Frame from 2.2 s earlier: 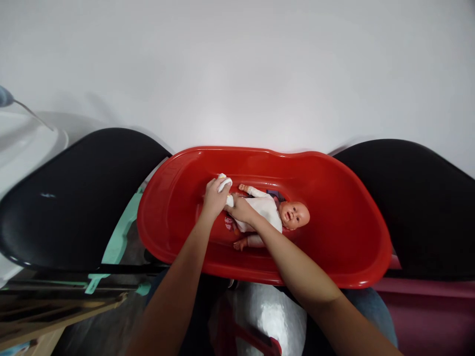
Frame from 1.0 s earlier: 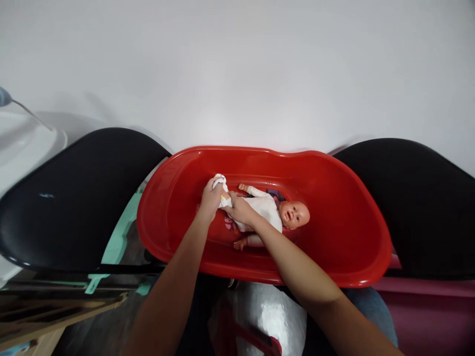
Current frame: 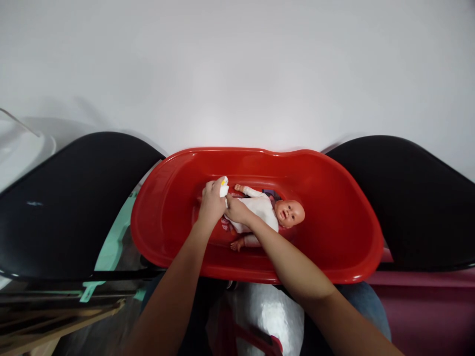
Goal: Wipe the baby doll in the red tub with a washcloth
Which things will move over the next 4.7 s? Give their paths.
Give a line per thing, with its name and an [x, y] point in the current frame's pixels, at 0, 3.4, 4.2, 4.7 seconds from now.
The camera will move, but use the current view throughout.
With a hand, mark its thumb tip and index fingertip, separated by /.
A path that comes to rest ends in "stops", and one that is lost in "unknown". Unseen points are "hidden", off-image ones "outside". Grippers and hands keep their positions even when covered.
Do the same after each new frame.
white patterned washcloth: [223, 187] [322, 336] [300, 251] [300, 265]
baby doll with white body: [260, 210] [257, 232] stops
left hand: [222, 195]/[225, 177] [239, 280]/[243, 258] [202, 305]/[209, 289] [209, 294]/[215, 280]
right hand: [220, 207]/[221, 200] [325, 324]/[313, 292] [305, 256]/[307, 251] [327, 268]/[316, 259]

